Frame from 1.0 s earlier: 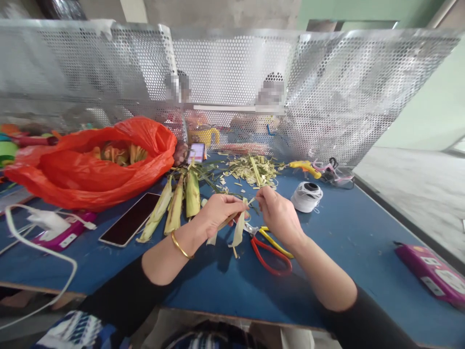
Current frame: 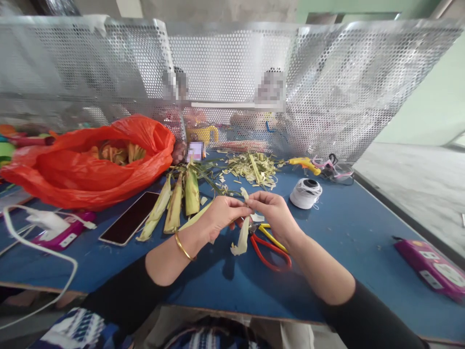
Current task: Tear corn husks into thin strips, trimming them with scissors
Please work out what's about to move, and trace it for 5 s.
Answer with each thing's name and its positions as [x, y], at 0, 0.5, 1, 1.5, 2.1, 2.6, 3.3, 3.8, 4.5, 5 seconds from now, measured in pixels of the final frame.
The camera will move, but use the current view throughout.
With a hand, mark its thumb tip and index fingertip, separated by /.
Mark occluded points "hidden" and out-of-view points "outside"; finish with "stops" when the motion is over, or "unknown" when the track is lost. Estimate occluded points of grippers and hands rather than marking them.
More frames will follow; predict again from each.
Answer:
pale green corn husk strips: [246, 209] [242, 198] [241, 199] [239, 199] [239, 200] [240, 205] [246, 188] [239, 182] [240, 184] [251, 191]
left hand: [256, 211]/[251, 217] [242, 194]/[244, 191] [245, 195]/[244, 193] [240, 191]/[240, 189] [239, 189]/[242, 192] [247, 199]/[244, 204] [252, 183]/[250, 187] [241, 175]/[241, 175] [244, 177]/[246, 177] [264, 201]/[258, 206]
right hand: [245, 201]/[248, 206] [258, 193]/[254, 200] [239, 209]/[238, 217] [248, 199]/[247, 204] [253, 194]/[251, 203] [257, 196]/[255, 200] [257, 178]/[259, 190] [240, 189]/[247, 196] [248, 185]/[254, 195] [246, 180]/[250, 188]

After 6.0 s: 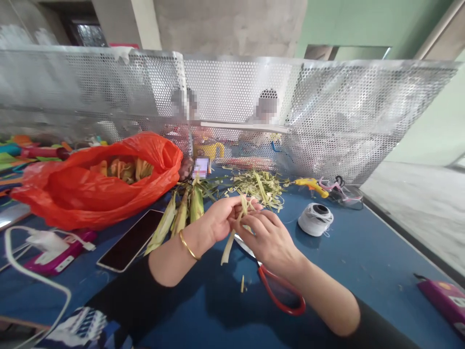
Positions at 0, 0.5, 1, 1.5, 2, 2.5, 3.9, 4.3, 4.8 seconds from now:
pale green corn husk strips: [243, 206] [252, 208] [246, 201] [260, 212] [260, 214] [261, 217] [258, 216] [261, 216] [262, 222]
left hand: [248, 200]/[256, 201] [250, 199]/[261, 205] [240, 193]/[251, 196] [265, 204]/[268, 223] [270, 215]/[265, 231] [268, 220]/[263, 225] [265, 218]/[259, 218] [269, 219]/[264, 223] [270, 226]/[265, 229]
right hand: [244, 230]/[236, 229] [268, 203]/[266, 208] [260, 210]/[259, 209] [269, 203]/[266, 214] [266, 213]/[268, 221] [263, 210]/[270, 224] [252, 221]/[256, 230] [264, 213]/[264, 221] [265, 215]/[257, 211]

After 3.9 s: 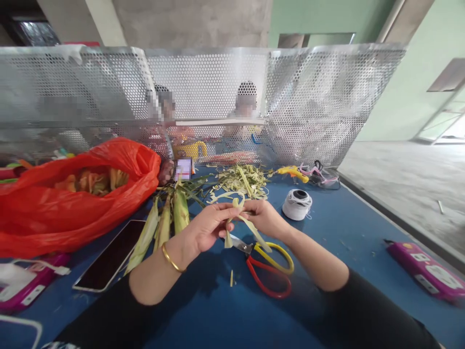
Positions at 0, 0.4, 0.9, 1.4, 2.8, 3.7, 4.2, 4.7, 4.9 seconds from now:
pale green corn husk strips: [238, 209] [241, 209] [242, 215] [237, 209] [232, 205] [238, 208] [239, 211] [247, 221] [248, 227]
left hand: [244, 211]/[240, 211] [249, 211]/[245, 215] [250, 218]/[247, 221] [242, 206]/[239, 211] [238, 203]/[236, 208] [241, 208]/[241, 214] [239, 219]/[244, 223] [251, 229]/[248, 237] [253, 235]/[250, 241]
right hand: [233, 215]/[239, 223] [242, 206]/[244, 214] [245, 208]/[237, 205] [244, 206]/[247, 206] [261, 184]/[252, 190] [240, 207]/[245, 215] [243, 209]/[239, 207] [242, 205]/[248, 212] [243, 197]/[252, 206]

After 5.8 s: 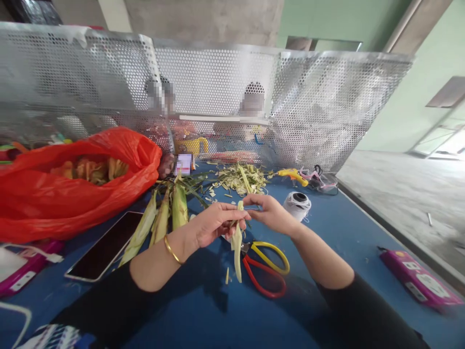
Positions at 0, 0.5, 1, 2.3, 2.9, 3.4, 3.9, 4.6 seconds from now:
pale green corn husk strips: [239, 217] [241, 211] [241, 211] [240, 243] [238, 217] [231, 197] [228, 202] [231, 199]
left hand: [251, 215]/[248, 221] [249, 213]/[246, 218] [249, 217]/[245, 222] [250, 256]/[246, 260] [248, 217]/[246, 221] [239, 206]/[241, 202] [236, 203]/[239, 201] [237, 199]/[239, 198]
right hand: [245, 213]/[243, 211] [252, 202]/[251, 207] [248, 204]/[243, 209] [232, 220]/[236, 224] [245, 212]/[243, 215] [230, 219]/[228, 222] [229, 232]/[225, 238] [235, 202]/[240, 214]

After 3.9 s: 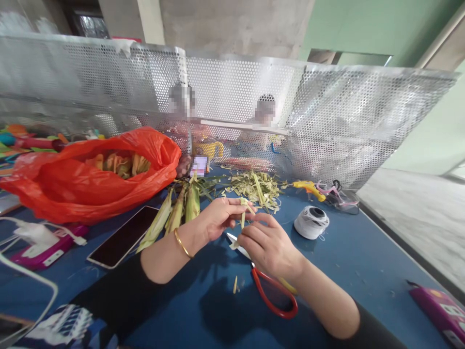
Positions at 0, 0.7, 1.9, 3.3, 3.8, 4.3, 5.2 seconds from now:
pale green corn husk strips: [243, 208] [246, 205] [259, 239] [254, 223] [250, 209] stops
left hand: [251, 210]/[254, 209] [253, 206]/[254, 205] [272, 235]/[264, 240] [257, 215]/[261, 226] [254, 212]/[257, 212] [252, 212]/[256, 212] [254, 204]/[255, 211]
right hand: [243, 239]/[238, 245] [251, 209]/[254, 222] [247, 215]/[252, 227] [265, 204]/[264, 210] [248, 223]/[244, 226] [250, 226]/[244, 229] [261, 209]/[260, 219]

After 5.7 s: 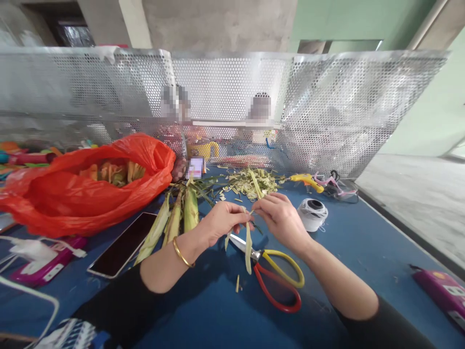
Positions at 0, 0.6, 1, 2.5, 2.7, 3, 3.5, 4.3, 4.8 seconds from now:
pale green corn husk strips: [248, 219] [253, 227] [244, 205] [257, 240] [251, 220] [239, 212] [243, 211] [235, 202] [232, 205]
left hand: [256, 217]/[251, 225] [258, 229]/[260, 236] [243, 200]/[251, 205] [263, 233]/[265, 240] [257, 217]/[257, 229] [241, 204]/[244, 210] [246, 206]/[244, 218] [236, 195]/[246, 197] [237, 198]/[245, 196]
right hand: [257, 207]/[251, 214] [245, 212]/[249, 216] [250, 207]/[259, 220] [240, 212]/[245, 225] [254, 204]/[255, 210] [255, 212]/[245, 213] [248, 211]/[250, 216] [247, 218]/[241, 218] [239, 224]/[237, 224]

